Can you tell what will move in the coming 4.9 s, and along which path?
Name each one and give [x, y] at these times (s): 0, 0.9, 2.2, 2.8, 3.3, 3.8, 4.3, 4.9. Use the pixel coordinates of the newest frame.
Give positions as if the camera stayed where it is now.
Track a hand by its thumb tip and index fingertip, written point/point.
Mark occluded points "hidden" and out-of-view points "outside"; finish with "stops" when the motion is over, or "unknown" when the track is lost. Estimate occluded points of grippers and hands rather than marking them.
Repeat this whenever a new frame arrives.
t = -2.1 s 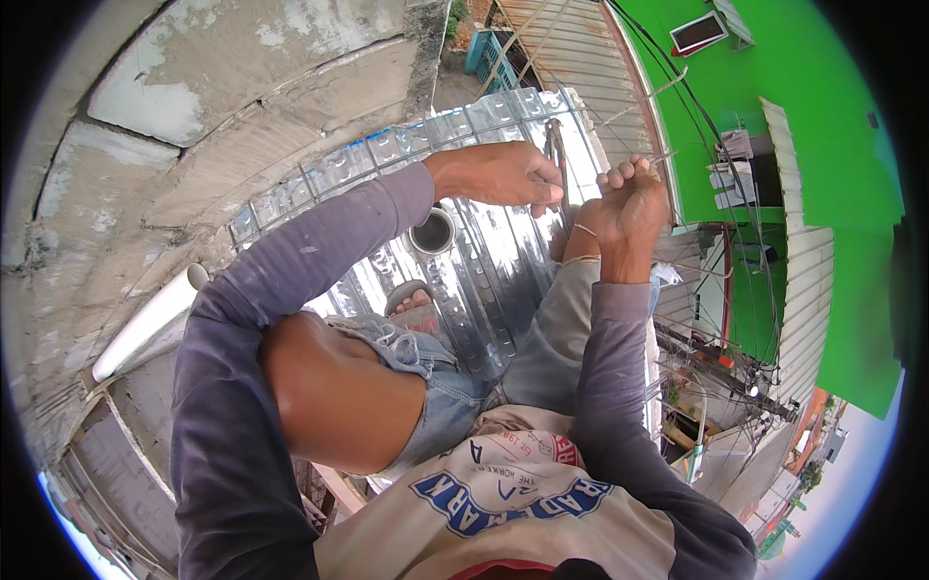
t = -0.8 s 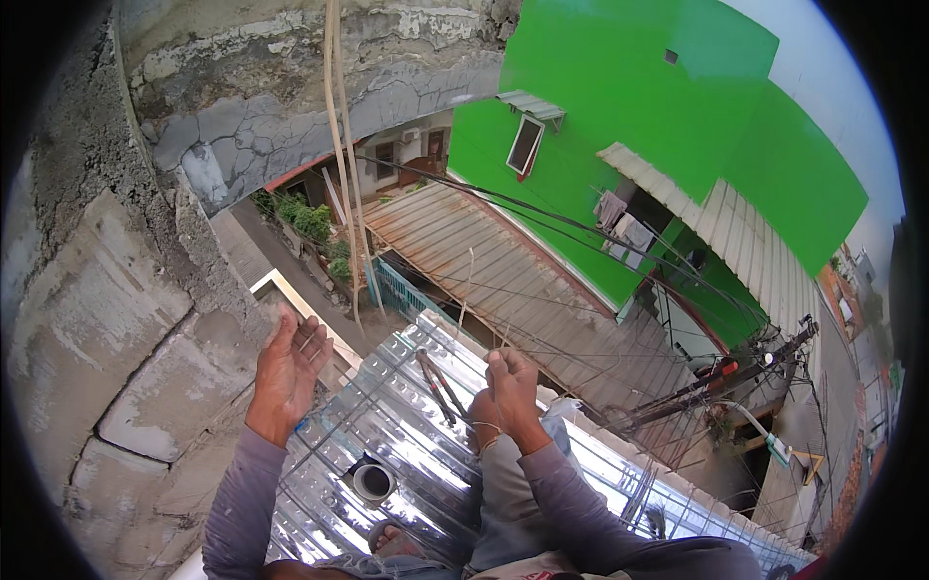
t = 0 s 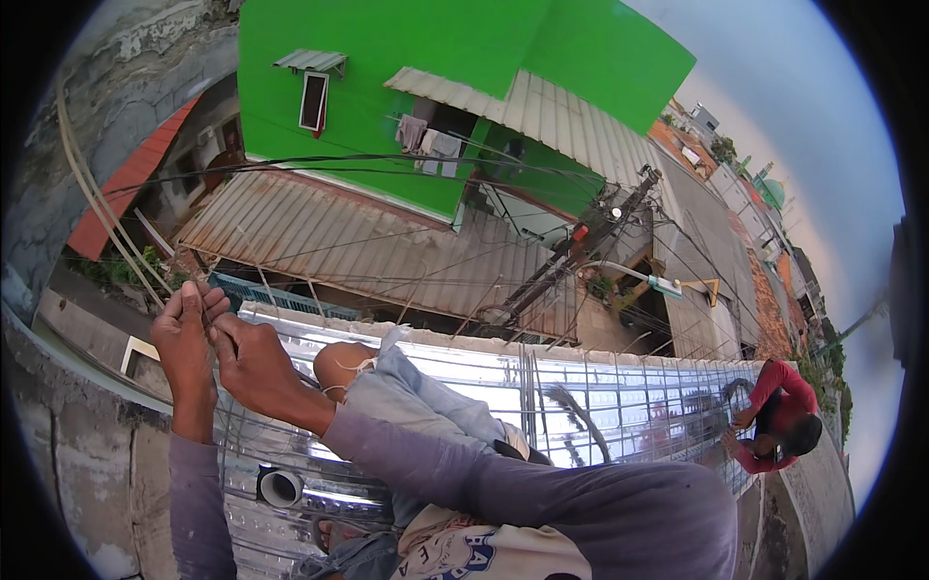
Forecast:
thin metal tie wire: [208, 319] [171, 391] [185, 395] [191, 368] hidden hidden hidden hidden
left hand: [185, 281]/[204, 286] [95, 336]/[99, 328] [114, 308]/[124, 307] [126, 315]/[146, 314] [89, 392]/[97, 385] [59, 458]/[80, 456] [62, 455]/[80, 448] unknown
right hand: [220, 334]/[222, 338] [213, 396]/[231, 428] [207, 416]/[210, 414] [202, 379]/[194, 395] [141, 397]/[143, 432] [165, 453]/[168, 472] [181, 499]/[186, 509] [200, 523]/[212, 531]

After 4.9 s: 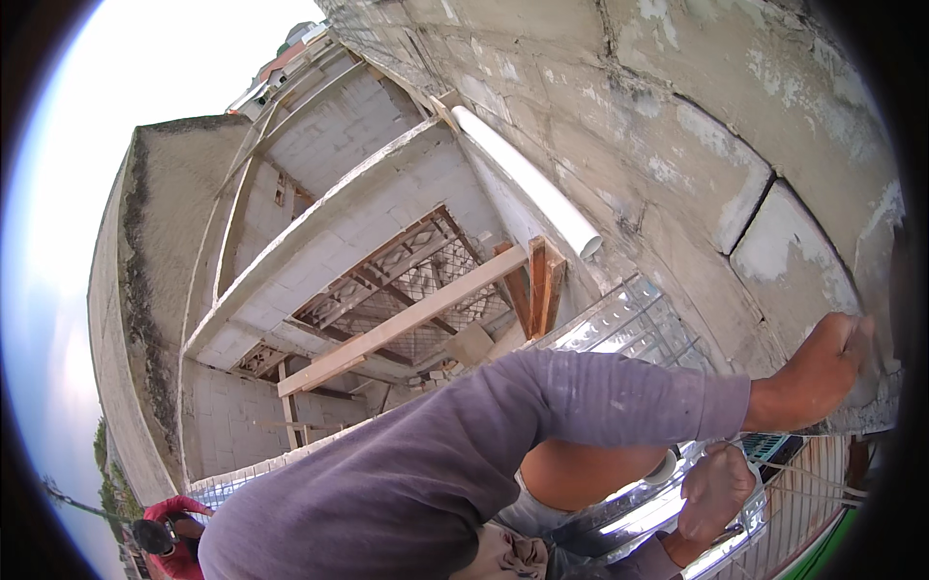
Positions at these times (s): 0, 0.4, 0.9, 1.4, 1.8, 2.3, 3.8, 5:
thin metal tie wire: hidden [780, 432] [704, 451] [701, 519] [667, 515] [745, 452] [719, 453] [712, 450]
left hand: [866, 321]/[849, 371] [866, 306]/[847, 357] [730, 353]/[722, 372] [686, 405]/[673, 454] [696, 449]/[676, 456] [731, 468]/[720, 473] [711, 434]/[703, 432] [724, 445]/[726, 437]
right hand: [728, 458]/[713, 454] [706, 477]/[695, 463] [687, 514]/[677, 516] [739, 553]/[743, 544] [727, 497]/[707, 506] [745, 452]/[732, 452] [735, 473]/[735, 475] [708, 450]/[707, 446]

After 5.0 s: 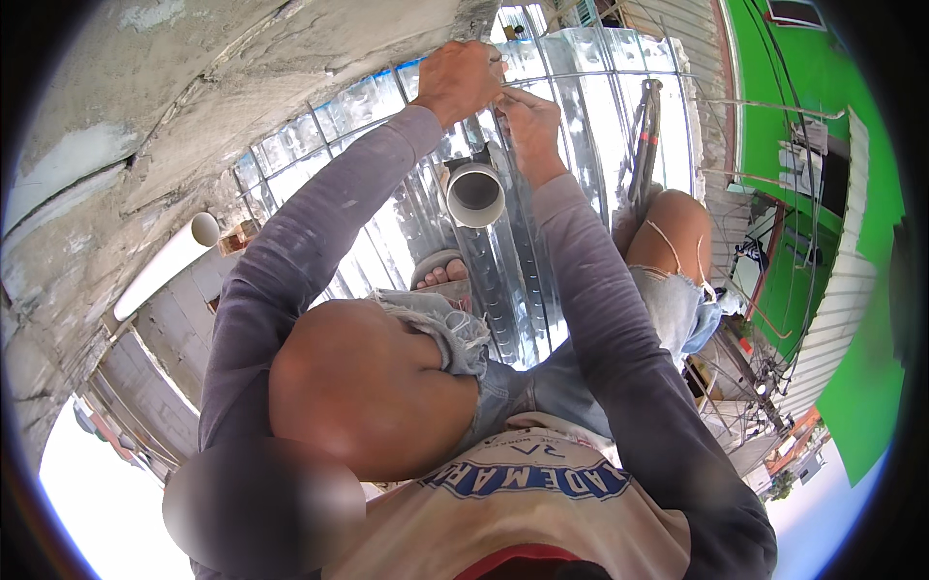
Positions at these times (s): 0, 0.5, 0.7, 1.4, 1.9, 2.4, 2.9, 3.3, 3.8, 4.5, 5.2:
thin metal tie wire: [501, 88] [491, 94] [491, 100] [481, 83] [485, 90] [479, 91] [488, 89] [488, 88] [491, 84] [482, 84] [491, 95]
left hand: [499, 72]/[490, 62] [489, 106]/[487, 97] [485, 121]/[484, 110] [482, 78]/[472, 81] [479, 98]/[484, 84] [471, 94]/[469, 75] [481, 79]/[482, 88] [483, 97]/[484, 85] [483, 92]/[491, 86] [483, 102]/[488, 67] [488, 96]/[482, 76]
right hand: [497, 95]/[492, 91] [499, 93]/[488, 98] [501, 90]/[490, 103] [488, 91]/[494, 112] [481, 101]/[501, 110] [482, 99]/[501, 109] [485, 112]/[499, 110] [485, 106]/[497, 108] [482, 99]/[491, 101] [485, 102]/[494, 108] [506, 110]/[503, 122]

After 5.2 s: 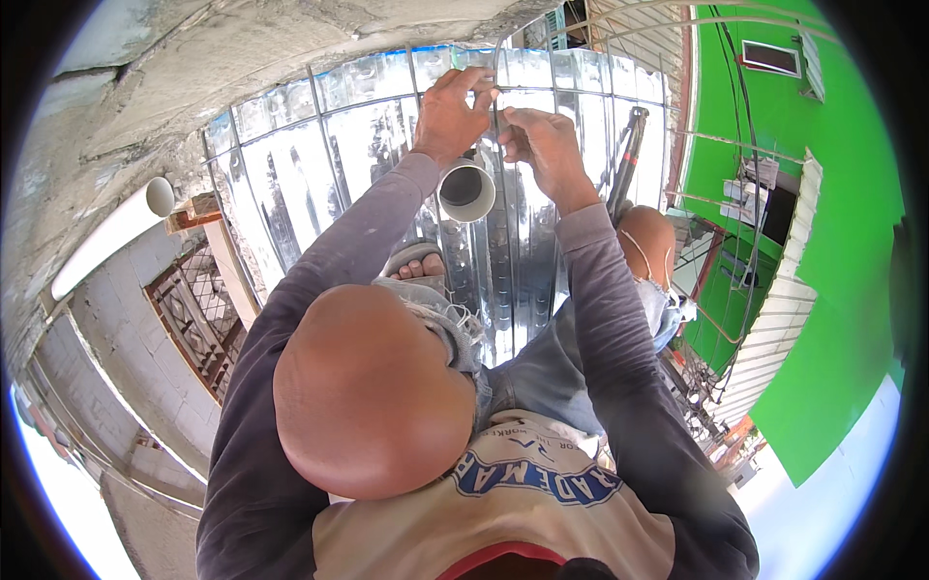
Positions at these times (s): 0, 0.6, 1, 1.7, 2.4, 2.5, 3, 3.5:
metal pincers with red-marked handles: [629, 159] [634, 149] [652, 158] [708, 167] [594, 122] [586, 117] [510, 81] [515, 94]
left hand: [491, 96]/[490, 76] [467, 117]/[468, 103] [465, 90]/[447, 82] [503, 107]/[490, 109] [575, 111]/[595, 119] [525, 100]/[535, 99] [518, 121]/[533, 128] [542, 116]/[561, 112]
right hand: [511, 113]/[503, 123] [627, 154]/[629, 165] [639, 158]/[634, 146] [676, 175]/[680, 169] [590, 149]/[582, 131] [598, 134]/[587, 122] [556, 81]/[546, 71] [566, 119]/[560, 98]

